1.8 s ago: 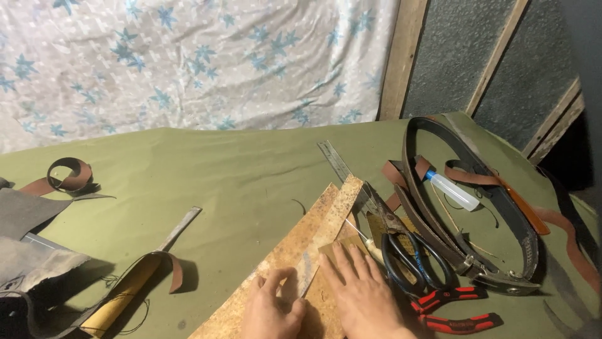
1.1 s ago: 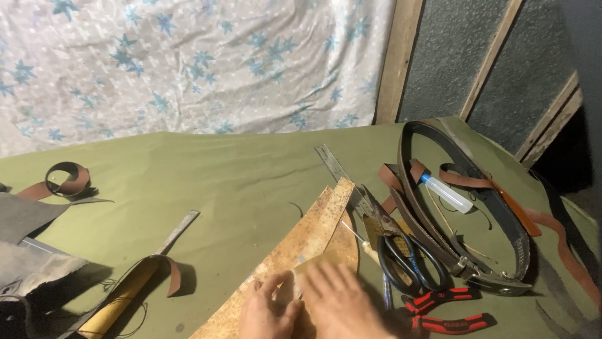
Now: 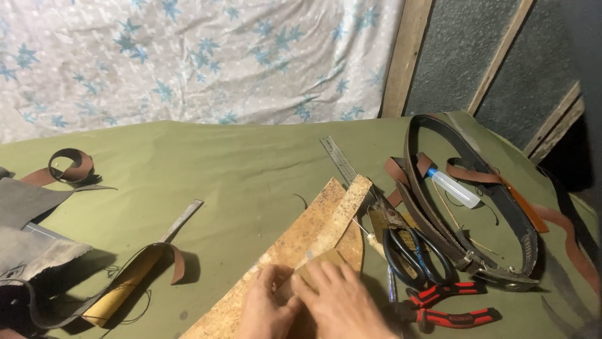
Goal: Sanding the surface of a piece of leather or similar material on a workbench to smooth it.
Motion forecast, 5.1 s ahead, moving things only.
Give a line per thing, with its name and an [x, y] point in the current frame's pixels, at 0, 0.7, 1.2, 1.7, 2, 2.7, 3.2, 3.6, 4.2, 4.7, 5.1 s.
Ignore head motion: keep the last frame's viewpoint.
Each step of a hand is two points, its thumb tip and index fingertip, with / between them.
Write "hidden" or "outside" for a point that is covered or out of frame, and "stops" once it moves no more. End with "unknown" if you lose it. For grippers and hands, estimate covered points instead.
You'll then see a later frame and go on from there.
long tan speckled strip: [332, 230] [331, 227] [327, 230] [330, 226] [337, 222] [340, 220] [330, 221] [331, 219] [323, 217] stops
brown sandpaper piece: [321, 265] [317, 266] [337, 254] [309, 276] [337, 258] [322, 266] [331, 259] [340, 255] [333, 250] [316, 259] [328, 248]
left hand: [298, 298]/[292, 276] [298, 294]/[293, 276] [300, 300]/[292, 273] [282, 298]/[285, 292] [299, 281]/[297, 284] [292, 292]/[296, 274] [295, 299]/[297, 277] [295, 298]/[301, 281] [293, 299]/[291, 267] stops
right hand: [319, 310]/[297, 274] [315, 313]/[296, 270] [347, 289]/[317, 254] [296, 317]/[283, 280] [342, 302]/[312, 263] [310, 326]/[298, 270] [333, 305]/[305, 267] [347, 301]/[310, 259] [352, 287]/[308, 254] [346, 297]/[295, 268] [364, 286]/[306, 252]

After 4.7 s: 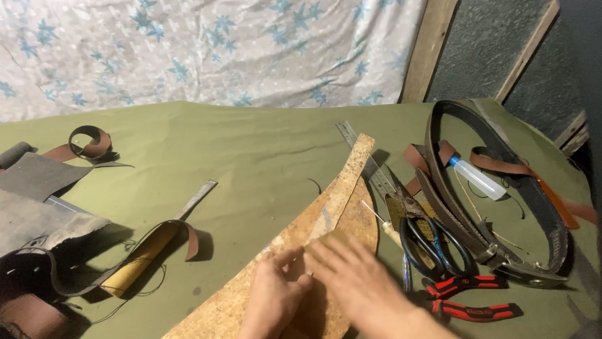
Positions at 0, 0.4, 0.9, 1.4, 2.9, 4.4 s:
long tan speckled strip: [336, 202] [335, 202] [341, 201] [343, 199] [341, 202] [345, 191]
brown sandpaper piece: [328, 245] [341, 234] [325, 242] [334, 236] [337, 229] [320, 231]
left hand: [304, 280]/[304, 250] [305, 281]/[301, 249] [295, 271]/[299, 273] [294, 282]/[294, 265] [295, 284]/[294, 263] [293, 272]/[292, 247]
right hand: [357, 284]/[306, 252] [376, 274]/[319, 237] [345, 282]/[306, 245] [359, 276]/[308, 253] [372, 277]/[313, 234] [353, 272]/[301, 243]

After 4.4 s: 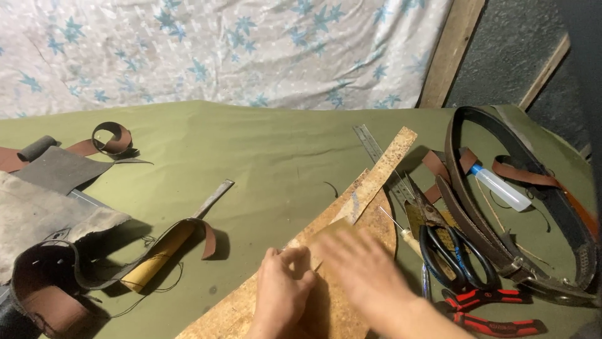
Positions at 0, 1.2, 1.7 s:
left hand: [307, 275]/[305, 250] [312, 271]/[305, 253] [287, 277]/[293, 281]
right hand: [368, 278]/[315, 246] [348, 292]/[311, 252] [362, 293]/[311, 254]

